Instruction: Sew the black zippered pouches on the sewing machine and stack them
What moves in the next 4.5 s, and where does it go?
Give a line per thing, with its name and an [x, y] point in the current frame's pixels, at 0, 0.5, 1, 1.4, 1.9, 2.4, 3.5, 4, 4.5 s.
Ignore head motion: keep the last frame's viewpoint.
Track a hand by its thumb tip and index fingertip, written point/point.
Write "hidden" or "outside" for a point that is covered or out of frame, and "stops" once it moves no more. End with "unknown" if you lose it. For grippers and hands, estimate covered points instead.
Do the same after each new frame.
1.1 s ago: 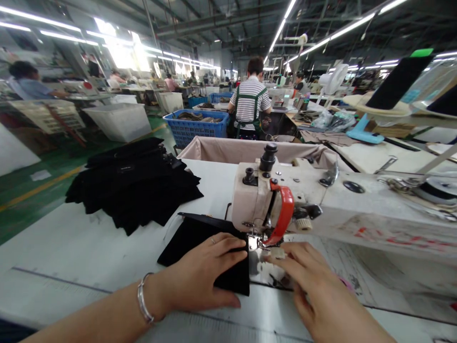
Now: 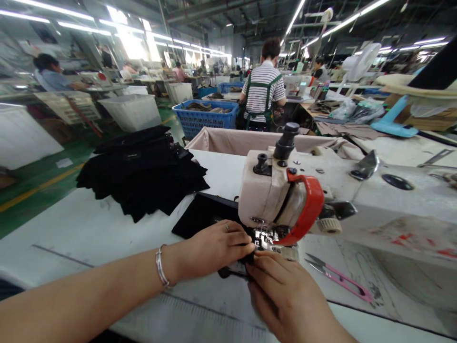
black zippered pouch: [214, 227] [216, 223] [217, 219] [218, 209] [213, 211] [209, 282] [223, 280] [226, 283] [228, 286]
left hand: [244, 255]/[254, 252] [243, 258]/[251, 259] [245, 256]/[250, 257] [248, 237]/[250, 242] [248, 237]/[247, 242] [241, 264]/[253, 250] unknown
right hand: [259, 283]/[243, 271] [272, 279]/[256, 266] [268, 275]/[253, 257] [265, 264]/[254, 242] [264, 266]/[254, 247] [268, 274]/[251, 259] [249, 277]/[245, 277] unknown

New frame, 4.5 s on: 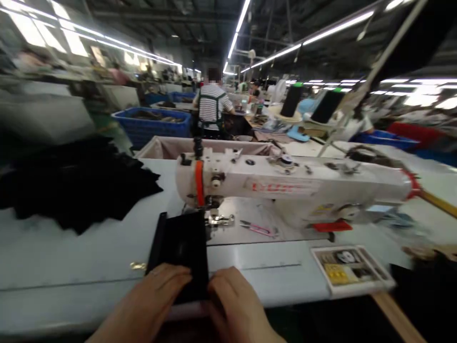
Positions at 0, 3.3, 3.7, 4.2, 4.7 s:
black zippered pouch: [180, 257] [182, 205] [180, 200] [158, 238] [166, 248]
right hand: [207, 300]/[204, 297] [210, 234]/[202, 228] [210, 233]/[204, 228] [210, 239]/[199, 234] [213, 239]/[199, 233]

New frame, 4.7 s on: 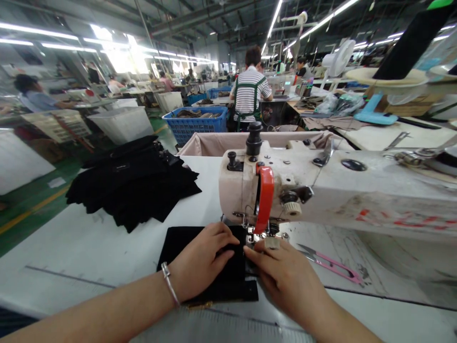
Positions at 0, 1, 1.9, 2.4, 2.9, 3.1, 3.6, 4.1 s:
black zippered pouch: [207, 264] [208, 256] [212, 224] [213, 221] [211, 219] stops
left hand: [230, 252]/[241, 246] [246, 307]/[250, 271] [240, 255]/[247, 243] [239, 249]/[245, 246] [245, 241]/[247, 247] [244, 234]/[243, 244] [244, 235]/[245, 242] [244, 236]/[246, 238]
right hand: [262, 263]/[244, 252] [268, 271]/[249, 271] [267, 262]/[249, 240] [266, 248]/[265, 250] [260, 250]/[251, 246] [261, 244]/[252, 241] stops

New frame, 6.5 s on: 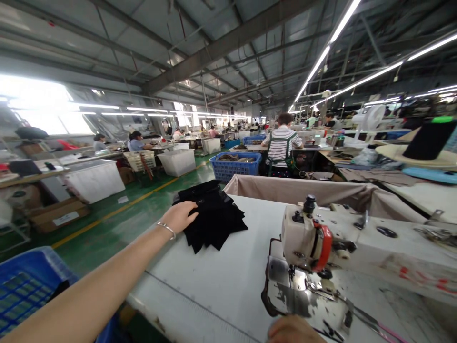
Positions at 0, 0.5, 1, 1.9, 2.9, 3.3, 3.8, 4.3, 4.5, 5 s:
black zippered pouch: [207, 212] [205, 212] [253, 286] outside outside outside [226, 326] [257, 277] [257, 278] [257, 274]
left hand: [197, 213]/[199, 208] [202, 213]/[200, 208] [242, 317]/[239, 309] [270, 333]/[269, 311] [273, 342]/[271, 321] [271, 339]/[270, 328] [264, 295]/[258, 290] unknown

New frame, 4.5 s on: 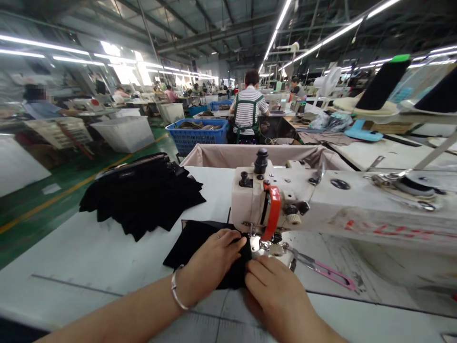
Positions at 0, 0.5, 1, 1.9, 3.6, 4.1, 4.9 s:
black zippered pouch: [208, 253] [209, 250] [210, 248] [210, 245] [213, 236] [214, 235] [213, 220]
left hand: [240, 252]/[251, 246] [240, 253]/[254, 250] [240, 251]/[254, 251] [230, 275]/[250, 268] [245, 267]/[250, 269] [244, 269]/[250, 270] [246, 237]/[246, 243]
right hand: [251, 281]/[247, 287] [247, 287]/[239, 289] [246, 284]/[237, 285] [261, 251]/[265, 253] [261, 284]/[251, 284] [264, 283]/[248, 272] [260, 270]/[249, 252]

